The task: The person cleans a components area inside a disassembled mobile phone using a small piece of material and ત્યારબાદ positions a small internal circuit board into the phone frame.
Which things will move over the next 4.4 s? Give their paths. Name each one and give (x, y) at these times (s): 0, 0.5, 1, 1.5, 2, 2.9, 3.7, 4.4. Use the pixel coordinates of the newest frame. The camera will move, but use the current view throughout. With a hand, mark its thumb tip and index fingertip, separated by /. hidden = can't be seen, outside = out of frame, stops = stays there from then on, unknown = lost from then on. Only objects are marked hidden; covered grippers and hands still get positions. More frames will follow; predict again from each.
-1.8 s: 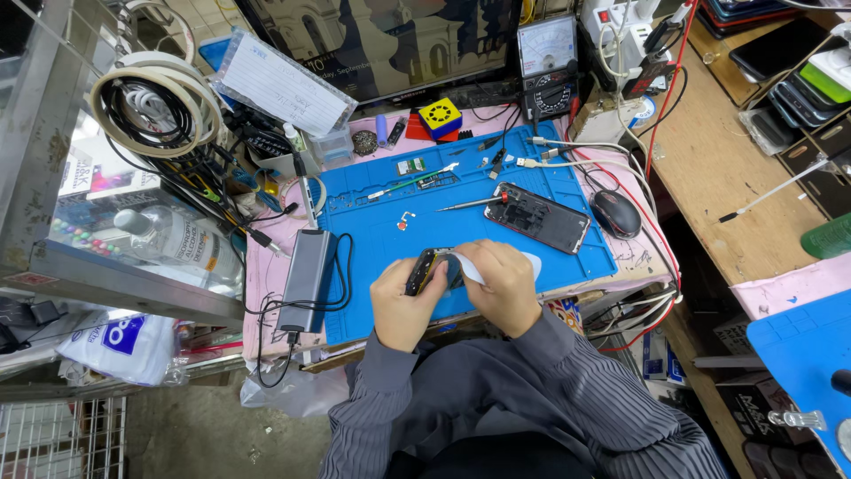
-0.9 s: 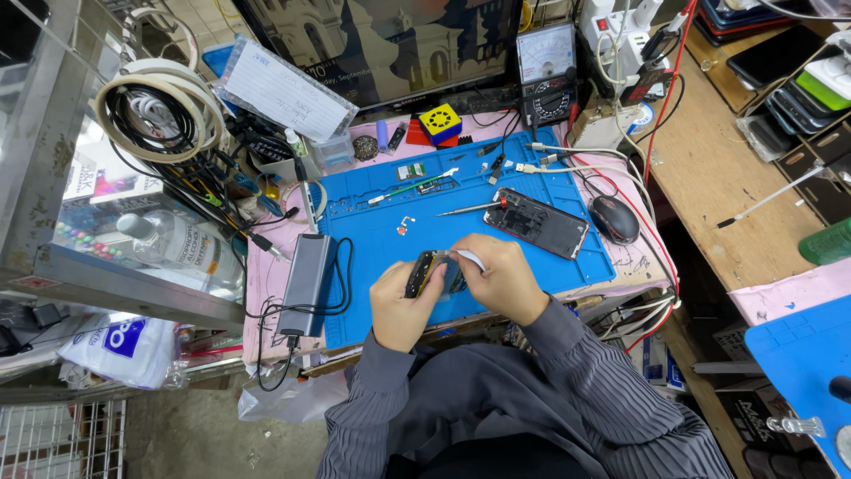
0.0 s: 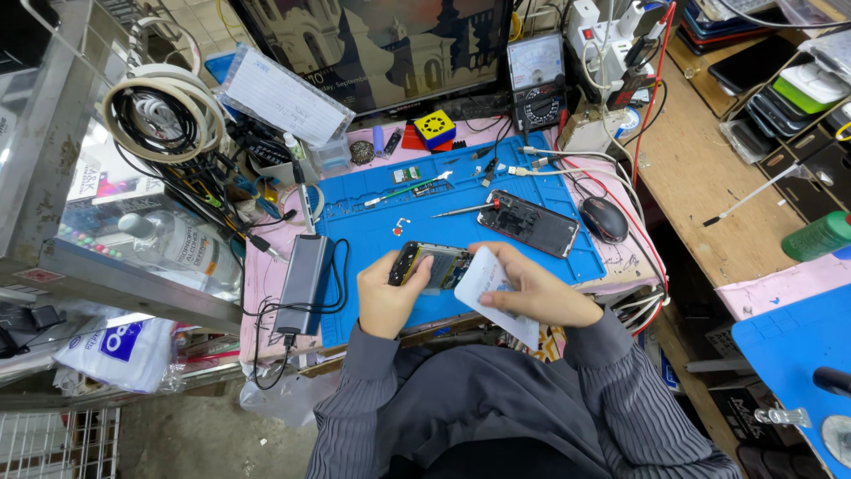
thin white plastic card with blue print: (497, 295) (470, 257) (478, 261) (495, 260) (494, 260) (479, 246) (484, 245) (484, 241)
left hand: (430, 259)/(421, 258) (443, 261)/(433, 257) (449, 263)/(439, 260) (453, 262)/(444, 260) (450, 262)/(440, 258) (452, 254)/(445, 245) (447, 259)/(440, 253) (451, 259)/(442, 255)
right hand: (484, 300)/(472, 252) (467, 259)/(464, 251) (466, 254)/(461, 241) (468, 253)/(464, 245) (464, 252)/(460, 246) (467, 240)/(464, 237) stops

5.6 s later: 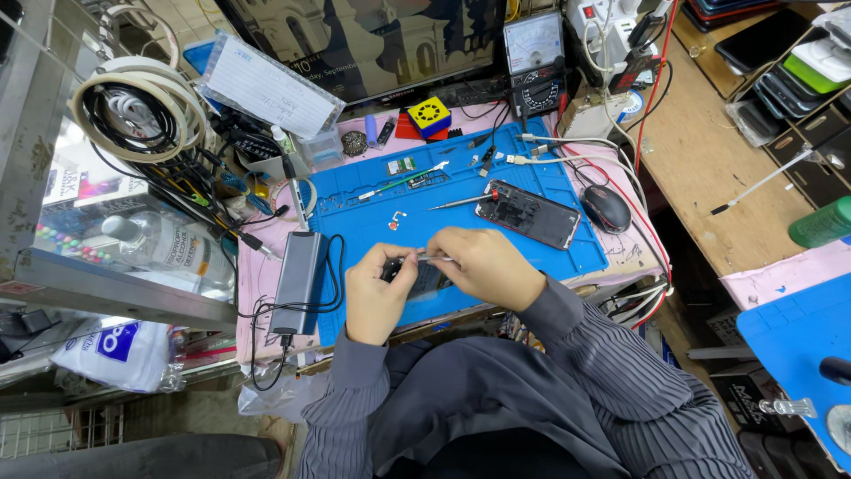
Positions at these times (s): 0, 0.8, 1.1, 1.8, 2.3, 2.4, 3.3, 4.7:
opened phone with exposed battery and circuit board: (420, 274) (416, 277) (412, 273) (422, 270) (416, 264) (415, 265) (408, 268) (401, 251)
thin white plastic card with blue print: (445, 258) (490, 254) (489, 251) (512, 243) (467, 227) (468, 228) (455, 218) (476, 276)
left hand: (415, 257)/(411, 254) (405, 253)/(403, 252) (392, 253)/(392, 256) (399, 278)/(387, 268) (424, 292)/(392, 263) (424, 293)/(391, 263) (412, 304)/(392, 261) (387, 259)/(391, 248)
right hand: (433, 265)/(435, 253) (426, 264)/(418, 257) (443, 262)/(436, 256) (476, 283)/(459, 276) (440, 273)/(435, 277) (440, 277)/(439, 281) (437, 277)/(444, 275) (518, 308)/(483, 312)

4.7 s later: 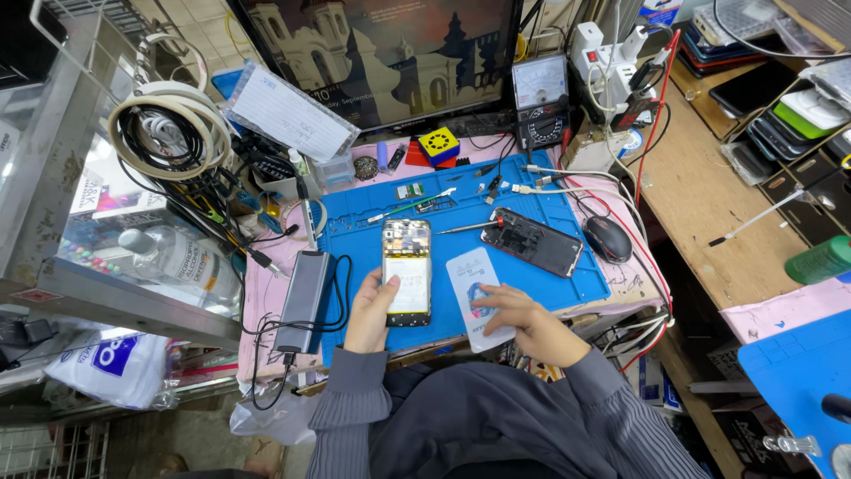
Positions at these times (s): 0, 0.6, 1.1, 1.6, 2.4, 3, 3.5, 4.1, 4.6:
opened phone with exposed battery and circuit board: (407, 273) (385, 276) (381, 274) (396, 270) (423, 295) (417, 305) (416, 301) (417, 293) (419, 294)
thin white plastic card with blue print: (480, 298) (462, 285) (455, 279) (454, 284) (488, 317) (483, 305) (477, 301) (477, 297) (476, 304)
left hand: (393, 280)/(396, 270) (361, 276)/(384, 254) (352, 277)/(380, 254) (365, 270)/(401, 246) (408, 325)/(412, 280) (391, 336)/(392, 287) (387, 316)/(399, 285) (390, 308)/(399, 281) (395, 310)/(408, 285)
right hand: (521, 331)/(487, 334) (516, 280)/(492, 272) (437, 276)/(465, 237) (447, 286)/(440, 268) (464, 301)/(464, 289) (459, 304)/(456, 300) (455, 304)/(459, 302) (456, 300)/(459, 298) (456, 299)/(455, 291)

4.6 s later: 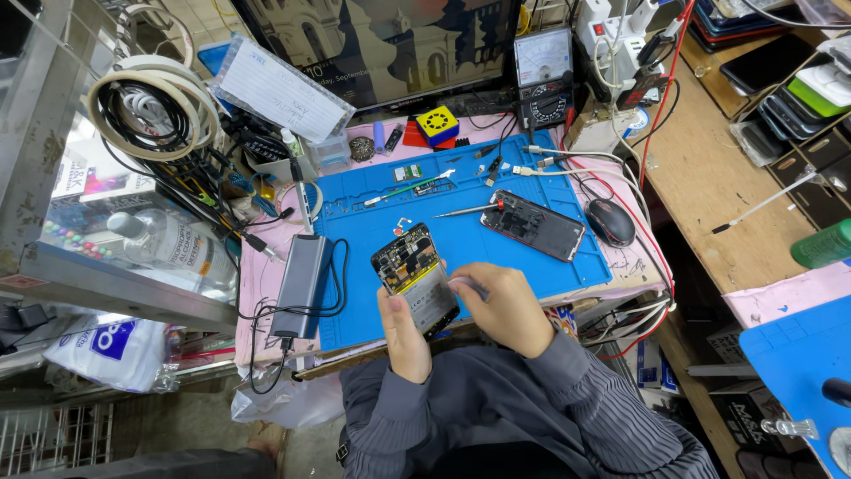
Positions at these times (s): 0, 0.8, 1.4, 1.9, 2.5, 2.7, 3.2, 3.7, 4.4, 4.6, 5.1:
opened phone with exposed battery and circuit board: (418, 279) (422, 293) (414, 263) (421, 262) (422, 265) (421, 266) (419, 262) (412, 259) stops
thin white plastic card with blue print: (476, 290) (498, 332) (488, 306) (492, 305) (493, 313) (494, 315) (495, 317) (489, 309) (491, 310) (492, 319) (495, 309)
left hand: (393, 296)/(406, 270) (392, 293)/(417, 276) (384, 256)/(412, 243) (393, 255)/(417, 247) (395, 256)/(418, 247) (392, 256)/(416, 248) (391, 253)/(414, 243) (382, 255)/(409, 242) stops
right hand: (455, 285)/(454, 277) (457, 301)/(463, 299) (446, 279)/(454, 268) (449, 276)/(452, 274) (450, 283)/(450, 280) (451, 287)/(452, 284) (450, 293)/(449, 291) (446, 282)/(444, 280) stops

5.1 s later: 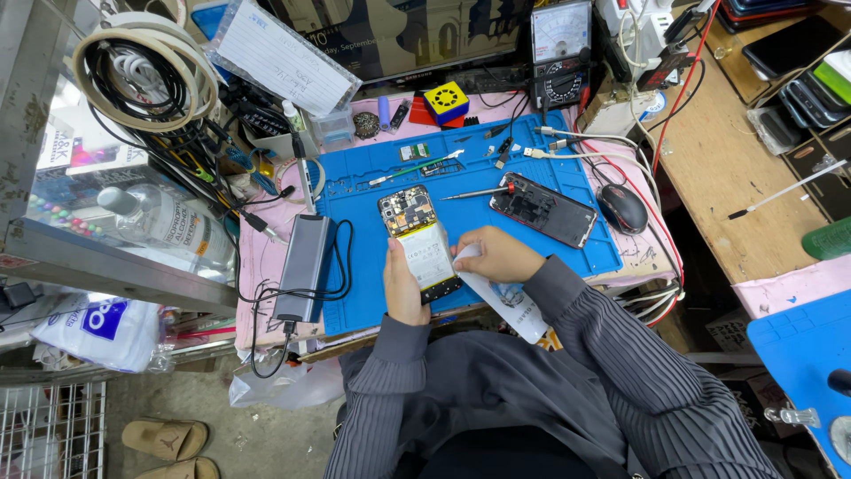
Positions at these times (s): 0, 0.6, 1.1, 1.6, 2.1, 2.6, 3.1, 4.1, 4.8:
opened phone with exposed battery and circuit board: (420, 245) (415, 247) (410, 242) (410, 238) (415, 238) (415, 238) (413, 236) (426, 268) (424, 269)
thin white plastic card with blue print: (504, 297) (500, 296) (504, 295) (468, 303) (473, 304) (452, 278) (463, 246) (483, 188) (480, 187)
left hand: (390, 240)/(417, 227) (381, 243)/(415, 227) (381, 242)/(413, 222) (389, 247)/(414, 222) (392, 247)/(417, 220) (394, 250)/(418, 223) (392, 252)/(422, 224) (425, 246)/(420, 238) (439, 257)/(434, 254)
right hand: (458, 267)/(457, 261) (453, 268)/(452, 266) (466, 274)/(472, 270) (430, 278)/(429, 272) (434, 280)/(432, 275) (431, 278)/(430, 273) (413, 277)/(421, 278) (504, 212)/(506, 187) (469, 249)/(465, 240)

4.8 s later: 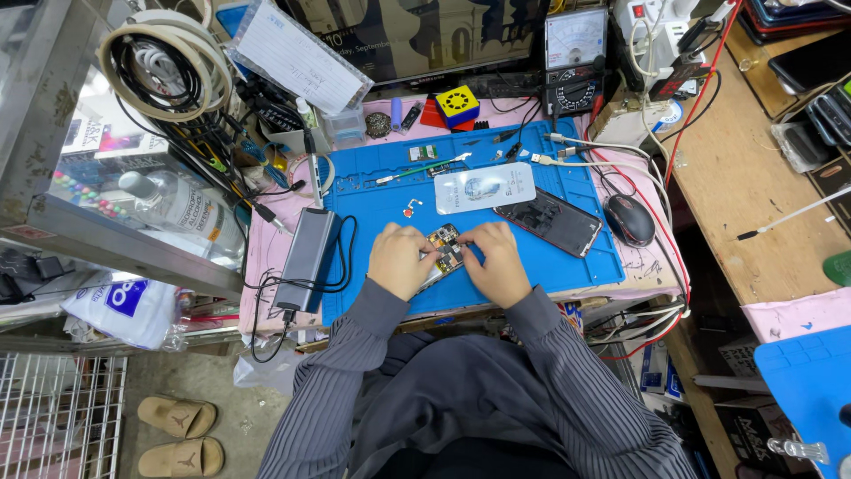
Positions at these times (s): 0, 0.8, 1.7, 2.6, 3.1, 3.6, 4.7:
left hand: (436, 255)/(431, 252) (438, 266)/(433, 258) (427, 251)/(425, 253) (439, 257)/(430, 250) (437, 254)/(431, 248) (429, 262)/(428, 257) (426, 294)/(396, 267)
right hand: (466, 249)/(462, 240) (468, 248)/(460, 239) (469, 248)/(461, 242) (468, 249)/(459, 245) (465, 252)/(457, 244) (465, 253)/(457, 245) (452, 271)/(447, 240)

